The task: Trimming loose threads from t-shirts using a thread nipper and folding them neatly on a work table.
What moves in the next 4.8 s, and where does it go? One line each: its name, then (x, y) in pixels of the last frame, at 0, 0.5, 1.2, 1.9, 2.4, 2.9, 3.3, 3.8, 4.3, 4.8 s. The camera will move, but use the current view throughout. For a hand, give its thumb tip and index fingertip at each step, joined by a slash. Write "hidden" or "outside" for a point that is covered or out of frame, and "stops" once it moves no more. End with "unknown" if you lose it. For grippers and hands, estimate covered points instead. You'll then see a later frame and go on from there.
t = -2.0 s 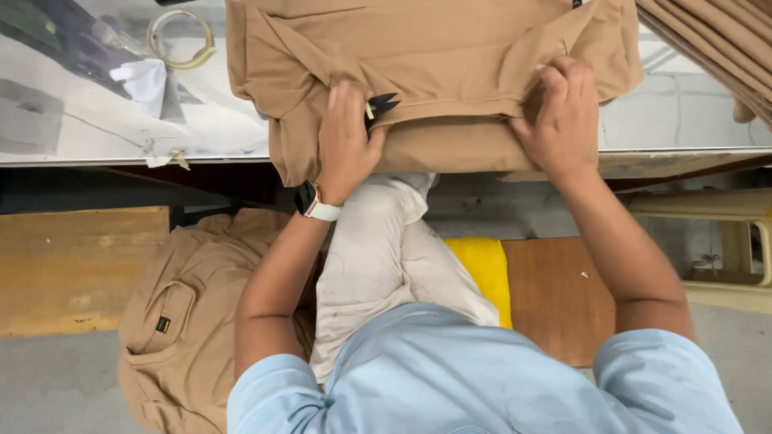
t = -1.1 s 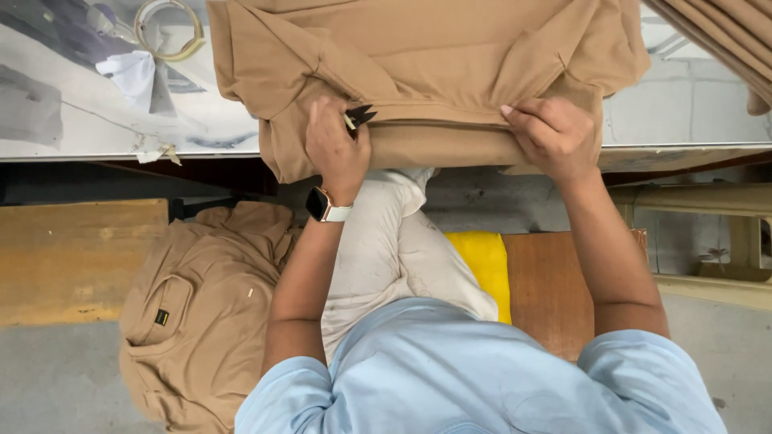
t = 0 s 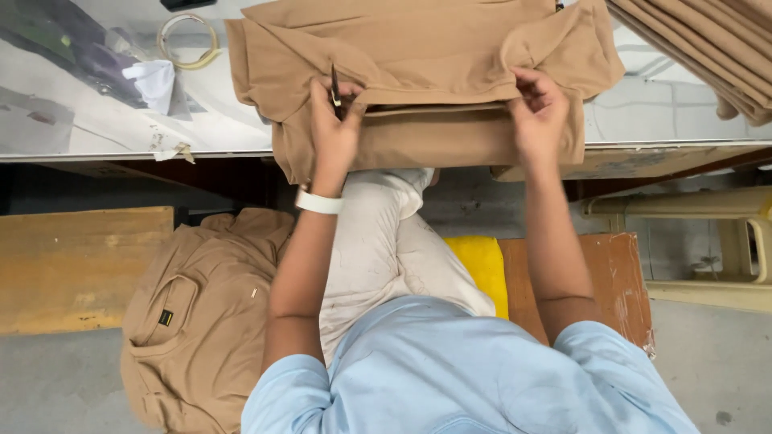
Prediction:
black thread nipper: (335, 94) (344, 90) (357, 92) (355, 92) (350, 84) (417, 76) (427, 78) (395, 64) (446, 70) (422, 110)
left hand: (361, 103)/(345, 92) (330, 107)/(338, 76) (347, 106)/(353, 79) (345, 104)/(351, 81) (356, 87)/(347, 73) (420, 84)/(407, 69) (427, 88)/(410, 76) (398, 70)/(391, 74) (429, 81)/(436, 68) (400, 120)/(411, 105)
right hand: (503, 84)/(510, 69) (528, 67)/(523, 69) (487, 87)/(485, 93) (447, 94)/(435, 90) (457, 75)/(454, 82) (459, 64)/(453, 70) (464, 61)/(454, 65) (561, 50)/(560, 37) (459, 105)/(470, 80) (507, 86)/(505, 98)

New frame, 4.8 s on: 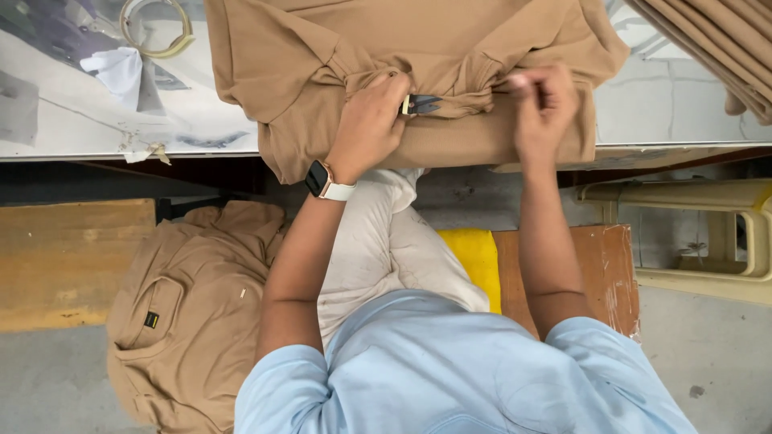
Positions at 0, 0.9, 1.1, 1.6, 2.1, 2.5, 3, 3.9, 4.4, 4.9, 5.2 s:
black thread nipper: (416, 105) (412, 72) (426, 86) (443, 91) (432, 81) (433, 70) (399, 79) (404, 90) (454, 113) stops
tan t-shirt: (420, 63) (419, 63) (420, 63) (420, 54) (401, 47) (400, 46) (414, 50) (417, 57) stops
left hand: (392, 115)/(404, 99) (410, 84)/(404, 71) (398, 95)/(411, 84) (446, 101)/(430, 84) (441, 85)/(436, 62) (432, 67)/(440, 61) (430, 87)/(408, 70) (424, 99)/(407, 85) (431, 104)/(457, 92) (431, 101)/(448, 98) (435, 108)/(446, 102)
right hand: (510, 82)/(507, 94) (470, 84)/(471, 94) (476, 71)/(475, 81) (479, 68)/(474, 69) (483, 89)/(476, 92) (473, 92)/(466, 64) (487, 81)/(488, 56) (467, 98)/(463, 87) (466, 100)/(459, 97) (459, 109)/(464, 114) (457, 108)/(464, 116)

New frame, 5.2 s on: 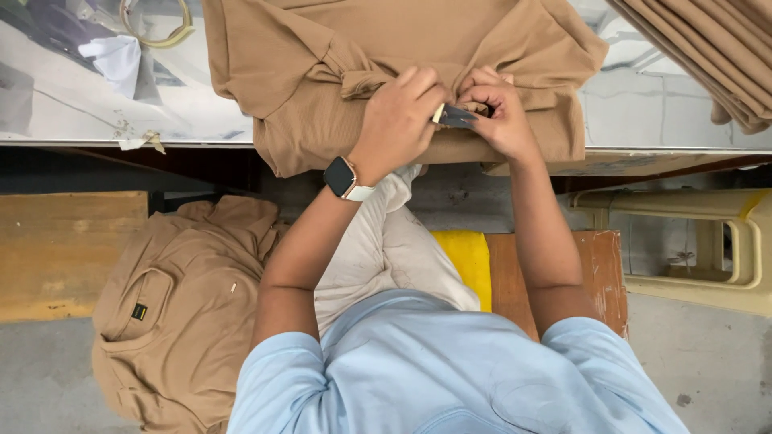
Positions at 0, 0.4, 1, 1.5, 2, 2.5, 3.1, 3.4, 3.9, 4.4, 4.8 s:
black thread nipper: (450, 116) (418, 75) (437, 103) (427, 82) (133, 44) (122, 61) stops
tan t-shirt: (410, 60) (413, 62) (415, 63) (414, 64) (409, 66) (412, 66) (410, 60) (408, 62) (397, 85) (403, 89) (416, 109)
left hand: (428, 109)/(439, 104) (400, 89)/(414, 66) (441, 114)/(417, 97) (436, 97)/(418, 76) (139, 52)/(122, 47) (368, 69)/(356, 69) (342, 48)/(330, 47) (355, 52)/(348, 49) (472, 136)/(448, 141) (411, 25)/(399, 43) (373, 98)/(397, 94)
right hand: (450, 111)/(457, 119) (449, 119)/(447, 118) (447, 121)/(449, 120) (448, 119)/(445, 117) (460, 114)/(470, 103) (498, 75)/(507, 79) (519, 71)/(524, 70) (493, 105)/(512, 72) (493, 95)/(485, 92) (482, 108)/(465, 91) (492, 84)/(486, 54)

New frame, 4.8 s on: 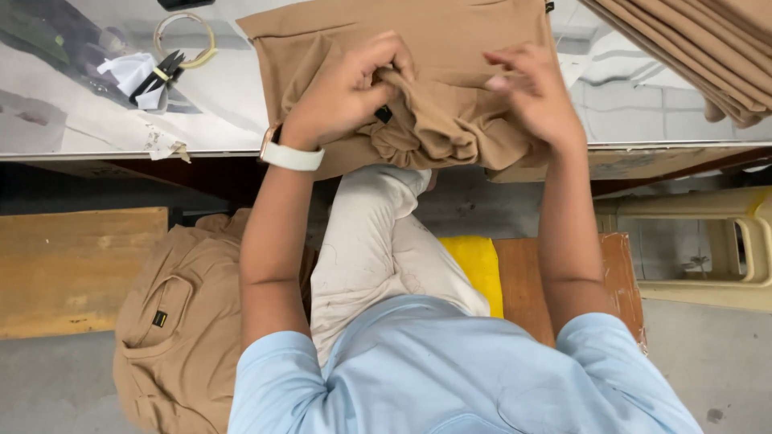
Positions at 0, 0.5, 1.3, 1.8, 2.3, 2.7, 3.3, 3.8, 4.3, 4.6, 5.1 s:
tan t-shirt: (422, 99) (457, 89) (442, 98) (440, 73) (435, 82) (417, 77) (400, 84) stops
left hand: (383, 91)/(405, 85) (493, 101)/(468, 86) (189, 58)/(196, 58) outside (551, 99)/(522, 28) (422, 54)/(410, 25) (407, 121)/(406, 124) (420, 120)/(412, 128) (421, 119)/(412, 127) (421, 121)/(412, 126) (178, 74)/(161, 64)
right hand: (491, 80)/(484, 55) (624, 102)/(623, 83) (768, 105)/outside (663, 12)/(656, 19) (663, 9)/(688, 6) (577, 47)/(573, 16) (427, 143)/(440, 125) (459, 98)/(475, 101) (446, 125)/(438, 122) (467, 103)/(463, 111) (456, 115)/(453, 117)

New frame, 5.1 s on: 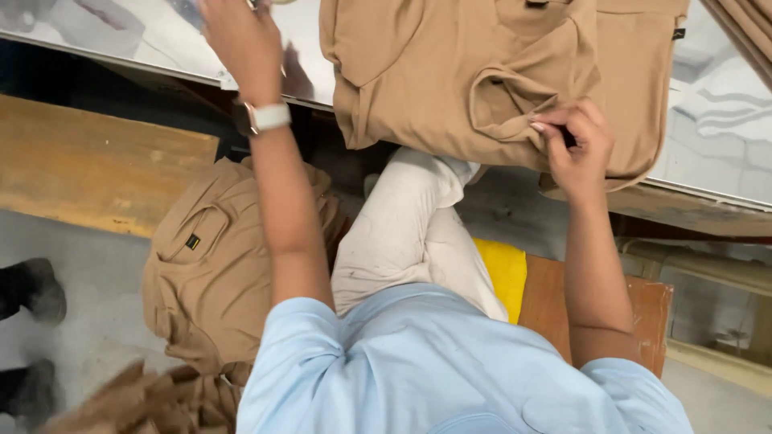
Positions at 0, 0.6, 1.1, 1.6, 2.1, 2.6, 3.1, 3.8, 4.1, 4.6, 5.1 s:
black thread nipper: (255, 5) (395, 9) (520, 126) (530, 129) (524, 125) (539, 133) (444, 58) (471, 98) (461, 96) (533, 142) (545, 99)
left hand: (266, 5)/outside (387, 21)/outside (512, 144)/(500, 136) (520, 140)/(506, 141) (511, 151)/(501, 131) (527, 145)/(512, 137) (464, 81)/(431, 74) (485, 105)/(482, 95) (467, 90)/(473, 77) (533, 137)/(550, 116) (532, 118)/(518, 94)
right hand: (541, 116)/(537, 117) (524, 133)/(524, 124) (540, 134)/(540, 140) (546, 126)/(544, 137) (542, 130)/(542, 138) (548, 122)/(544, 133) (597, 200)/(607, 209) (599, 157)/(596, 152) (614, 155)/(616, 133) (554, 151)/(615, 120) (540, 147)/(601, 113)

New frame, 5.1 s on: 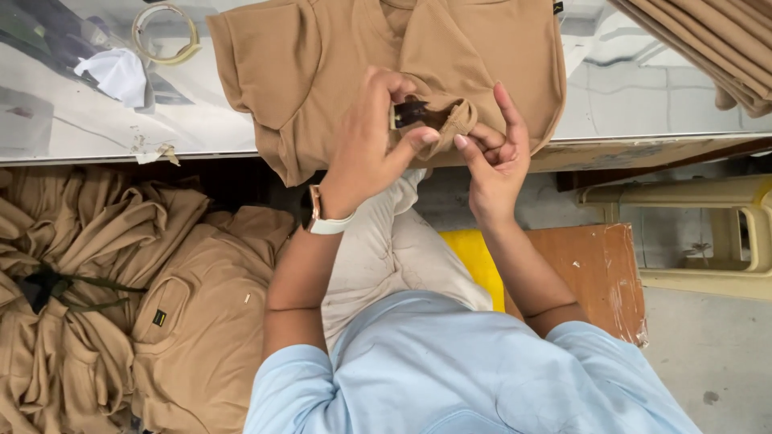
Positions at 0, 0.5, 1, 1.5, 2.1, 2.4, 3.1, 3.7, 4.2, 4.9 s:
black thread nipper: (410, 113) (437, 120) (424, 122) (437, 121) (394, 106) (420, 129) (191, 34) outside (365, 11) (387, 116)
tan t-shirt: (396, 78) (397, 74) (395, 72) (395, 74) (391, 76) (391, 75) (417, 79) (417, 46) (414, 47) (413, 65)
left hand: (431, 118)/(415, 98) (446, 126)/(421, 106) (434, 116)/(437, 115) (438, 129)/(425, 110) (416, 111)/(402, 100) (434, 143)/(429, 136) (223, 21)/(207, 34) outside outside (405, 113)/(388, 102)
right hand: (458, 137)/(503, 91) (454, 137)/(498, 91) (451, 138)/(493, 92) (454, 140)/(499, 93) (496, 128)/(497, 92) (519, 119)/(511, 84) (550, 60)/(567, 34) outside (413, 106)/(409, 107) (421, 116)/(417, 107)

